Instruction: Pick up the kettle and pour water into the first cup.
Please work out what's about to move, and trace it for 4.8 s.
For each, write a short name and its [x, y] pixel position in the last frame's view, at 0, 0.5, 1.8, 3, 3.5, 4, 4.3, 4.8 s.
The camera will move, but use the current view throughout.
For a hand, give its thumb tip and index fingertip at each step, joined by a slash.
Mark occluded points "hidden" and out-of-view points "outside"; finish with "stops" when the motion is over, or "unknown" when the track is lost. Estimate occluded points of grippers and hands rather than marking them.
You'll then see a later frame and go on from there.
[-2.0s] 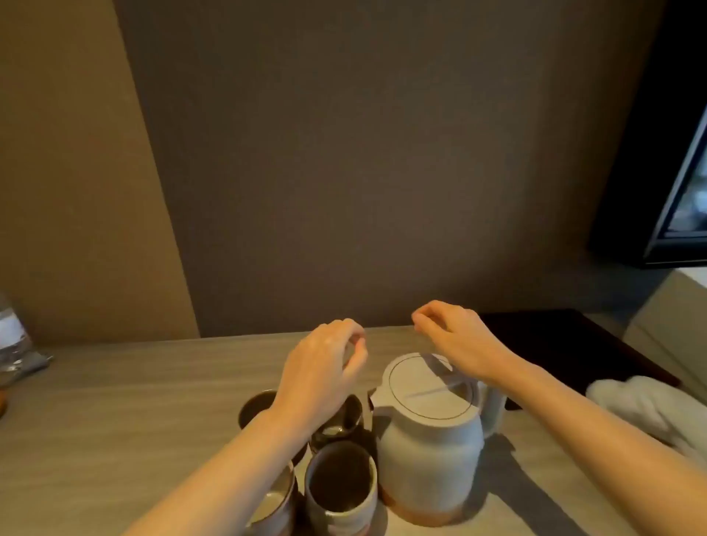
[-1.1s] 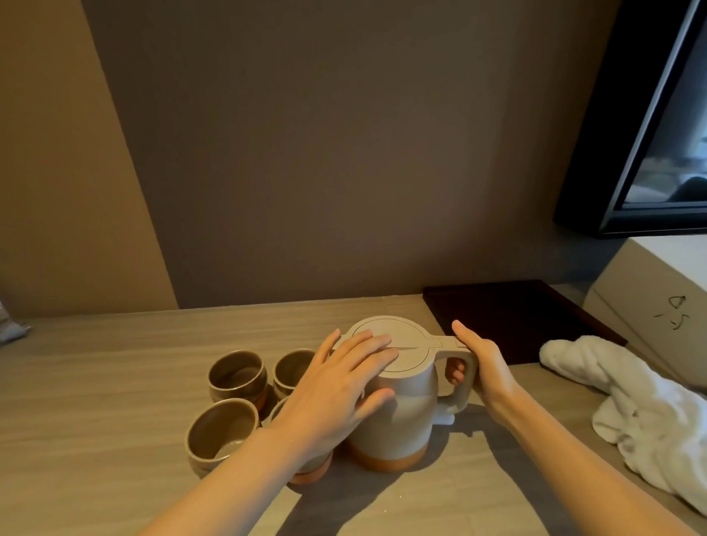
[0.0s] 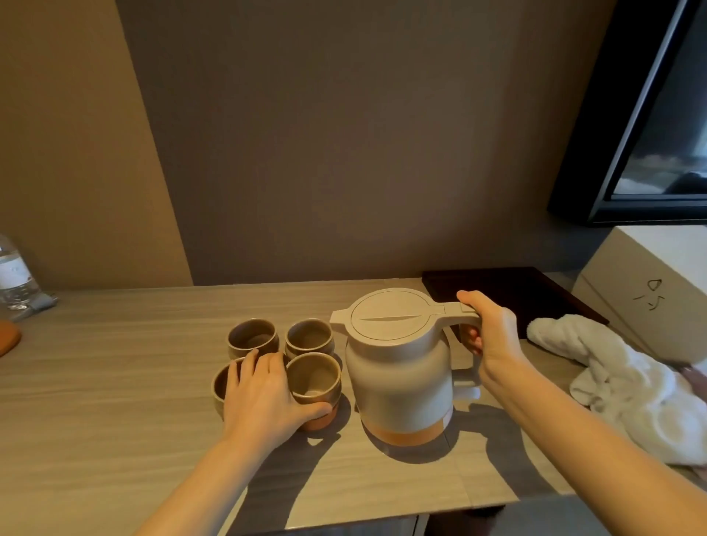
beige kettle with orange base: [400, 368] [404, 367] [405, 358] [410, 358] [409, 356] [412, 357] stops
ceramic cup with orange base: [315, 391] [317, 383] [300, 344] [305, 352] [306, 355] [308, 358] [311, 360] [313, 363]
left hand: [335, 397]/[289, 353] [345, 389]/[302, 349] [330, 362]/[292, 309] [335, 368]/[298, 316] [337, 372]/[298, 320] [340, 370]/[298, 324] [341, 370]/[300, 323] [346, 374]/[300, 326]
right hand: [458, 294]/[458, 314] [465, 287]/[461, 306] [431, 257]/[433, 276] [429, 255]/[437, 273] [428, 255]/[437, 274] [427, 256]/[437, 275] [426, 254]/[433, 273] [425, 255]/[431, 275]

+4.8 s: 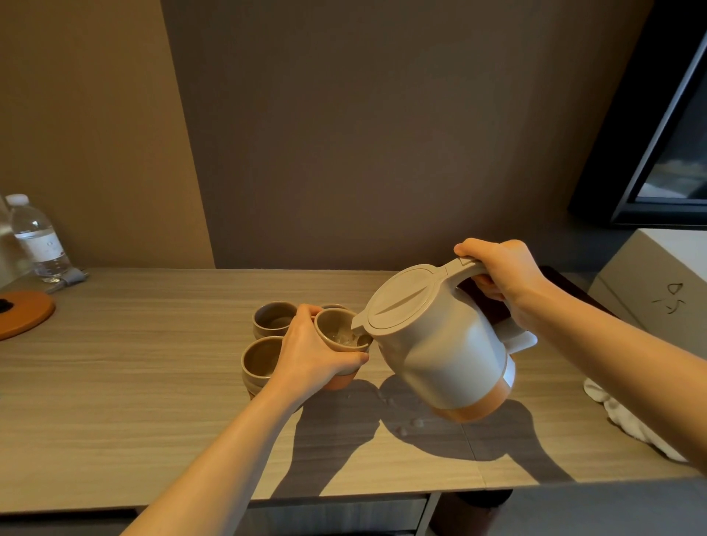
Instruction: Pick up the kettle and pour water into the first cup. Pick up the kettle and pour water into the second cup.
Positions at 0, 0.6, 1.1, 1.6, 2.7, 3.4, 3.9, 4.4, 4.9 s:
beige kettle with orange base: [440, 344] [439, 344] [440, 345] [444, 348] [432, 359] [429, 359] [425, 360] [411, 356] [414, 349]
ceramic cup with orange base: [339, 345] [338, 349] [340, 352] [342, 357] [342, 363] [337, 374] [334, 380] stops
ceramic cup with orange base: [267, 370] [267, 370] [267, 370] [267, 370] [267, 370] [267, 370] [267, 370] [272, 371] [252, 364]
left hand: [372, 356]/[328, 309] [372, 358]/[326, 311] [371, 360]/[323, 314] [375, 366]/[326, 319] [372, 368]/[323, 327] [367, 374]/[311, 345] [347, 388]/[308, 343] [295, 387]/[242, 341] [283, 371]/[243, 336]
right hand: [456, 245]/[460, 265] [454, 245]/[459, 265] [456, 245]/[460, 266] [453, 247]/[459, 271] [472, 272]/[471, 292] [482, 281]/[483, 302] [477, 276]/[477, 297] [462, 270]/[462, 293] [468, 261]/[468, 284]

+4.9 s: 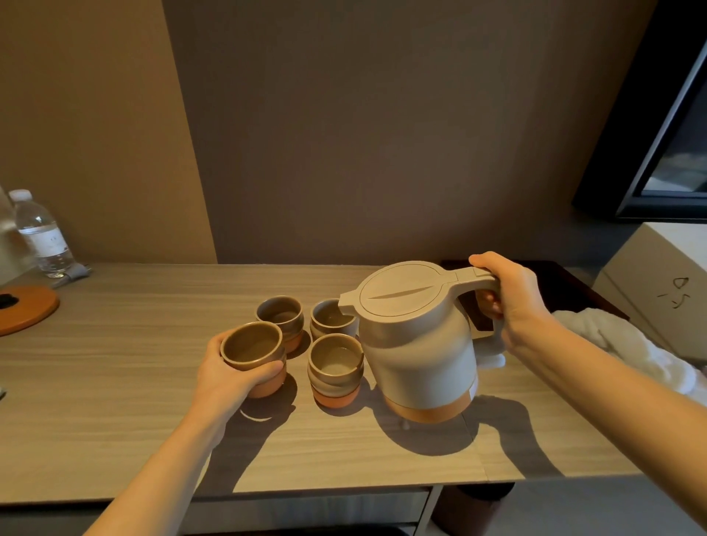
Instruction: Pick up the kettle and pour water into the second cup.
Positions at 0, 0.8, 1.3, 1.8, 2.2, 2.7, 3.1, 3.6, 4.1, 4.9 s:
beige kettle with orange base: [416, 343] [419, 328] [423, 337] [427, 343] [426, 344] [418, 345] [416, 352] [416, 357] [413, 358] [408, 360]
ceramic cup with orange base: [255, 358] [300, 326] [311, 328] [318, 338] [318, 342] [311, 348] [309, 356] [308, 365] [306, 373] [304, 382]
left hand: [286, 365]/[245, 331] [331, 349]/[299, 288] [340, 357]/[306, 278] [344, 369]/[319, 302] [346, 373]/[317, 307] [341, 379]/[310, 312] [343, 384]/[305, 319] [341, 391]/[303, 327] [340, 396]/[297, 334] [339, 406]/[295, 345]
right hand: [471, 255]/[472, 277] [464, 230]/[470, 252] [451, 240]/[457, 263] [442, 241]/[451, 266] [438, 239]/[445, 264] [427, 241]/[440, 267] [422, 244]/[433, 271] [418, 248]/[431, 278] [413, 247]/[427, 277] [406, 251]/[424, 281]

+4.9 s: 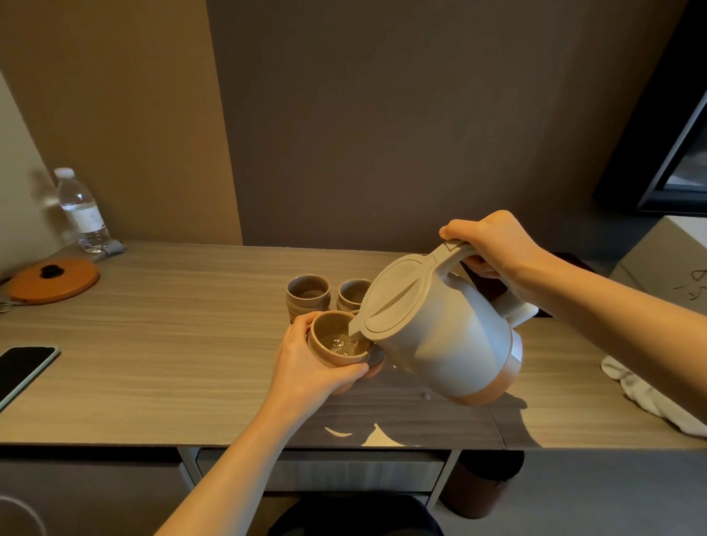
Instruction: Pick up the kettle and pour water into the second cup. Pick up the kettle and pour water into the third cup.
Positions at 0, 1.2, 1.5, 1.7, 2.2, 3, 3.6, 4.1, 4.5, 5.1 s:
beige kettle with orange base: [440, 328] [433, 335] [434, 339] [432, 343] [436, 337] [444, 323] [441, 322] [446, 309] [449, 304] [451, 306]
ceramic cup with orange base: [339, 348] [336, 360] [336, 361] [334, 359] [332, 341] [295, 337] [300, 344] stops
left hand: [372, 369]/[331, 315] [369, 382]/[327, 327] [370, 382]/[327, 327] [367, 380]/[325, 325] [365, 356]/[321, 305] [325, 345]/[283, 310] [331, 345]/[283, 309] [355, 293]/[337, 263] [342, 318]/[357, 272] [361, 316]/[364, 276]
right hand: [441, 229]/[458, 256] [430, 234]/[446, 263] [436, 238]/[448, 267] [447, 245]/[463, 271] [482, 243]/[490, 267] [492, 239]/[494, 259] [485, 239]/[485, 259] [492, 232]/[490, 250] [490, 232]/[486, 249] [492, 240]/[490, 257]

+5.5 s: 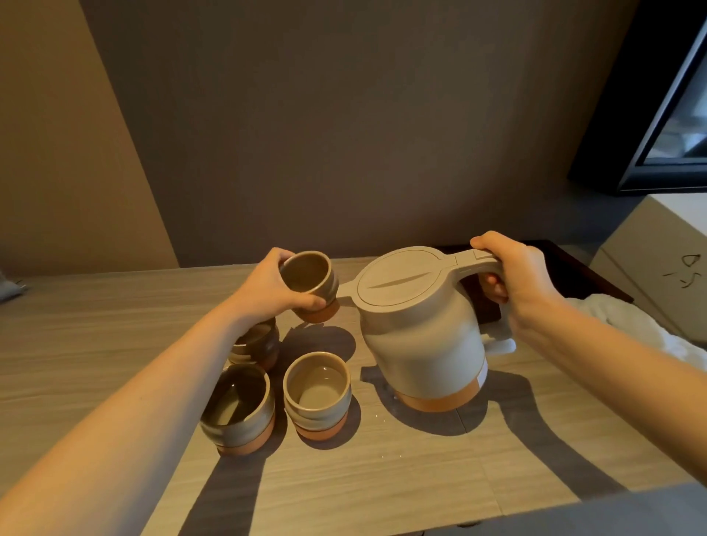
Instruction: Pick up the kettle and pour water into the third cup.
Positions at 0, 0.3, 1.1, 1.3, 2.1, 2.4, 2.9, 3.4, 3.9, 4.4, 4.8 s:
beige kettle with orange base: [421, 329] [415, 321] [413, 351] [417, 363] [432, 376] [432, 382] [433, 387] stops
ceramic cup with orange base: [309, 286] [290, 282] [273, 353] [280, 366] [290, 405] [286, 415] [288, 420] [285, 426] [289, 426] [284, 433] [288, 435]
left hand: [326, 301]/[303, 257] [314, 278]/[278, 246] [314, 385]/[276, 306] [322, 401]/[283, 321] [341, 433]/[277, 344] [342, 443]/[277, 356] [343, 447]/[276, 357] [342, 454]/[274, 361] [344, 452]/[274, 368] [342, 463]/[273, 367] [348, 460]/[275, 372]
right hand: [474, 238]/[475, 263] [480, 218]/[486, 246] [445, 212]/[454, 240] [433, 221]/[445, 253] [422, 226]/[439, 266] [422, 228]/[444, 267] [419, 234]/[446, 274] [413, 227]/[442, 271] [406, 228]/[429, 268] [399, 223]/[422, 265] [398, 223]/[427, 270]

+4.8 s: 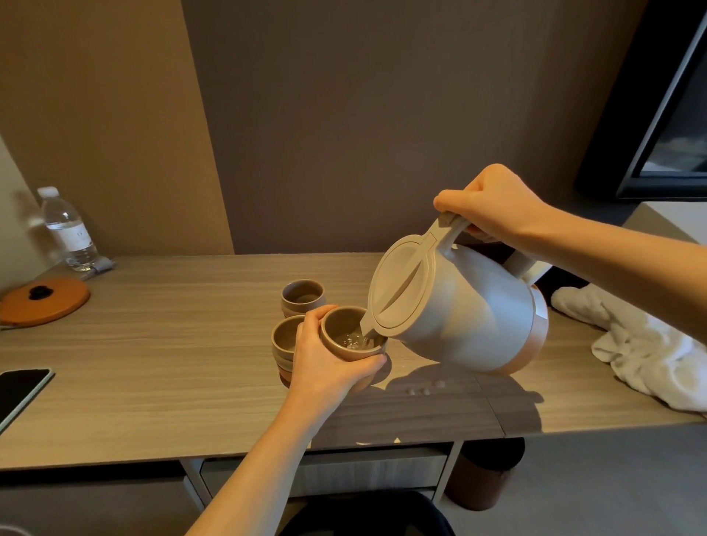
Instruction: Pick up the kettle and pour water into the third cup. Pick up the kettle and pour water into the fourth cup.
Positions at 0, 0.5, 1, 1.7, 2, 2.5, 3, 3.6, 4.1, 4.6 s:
beige kettle with orange base: [455, 305] [458, 306] [457, 305] [461, 302] [463, 303] [465, 301] [463, 298] [458, 287] [457, 288] [458, 297]
ceramic cup with orange base: [352, 343] [353, 345] [354, 347] [358, 345] [359, 346] [359, 342] [359, 325] [351, 293] [357, 270] [365, 297]
left hand: [394, 360]/[340, 306] [395, 363]/[342, 310] [394, 362]/[341, 311] [397, 361]/[345, 309] [398, 362]/[347, 309] [399, 357]/[349, 308] [396, 338]/[347, 290] [379, 301]/[340, 261] [380, 271]/[346, 242] [380, 305]/[357, 275]
right hand: [435, 197]/[453, 225] [433, 199]/[452, 228] [430, 198]/[452, 228] [432, 194]/[457, 226] [432, 193]/[454, 226] [441, 193]/[458, 225] [468, 191]/[482, 220] [495, 196]/[495, 215] [494, 211]/[491, 230] [491, 225]/[487, 242]

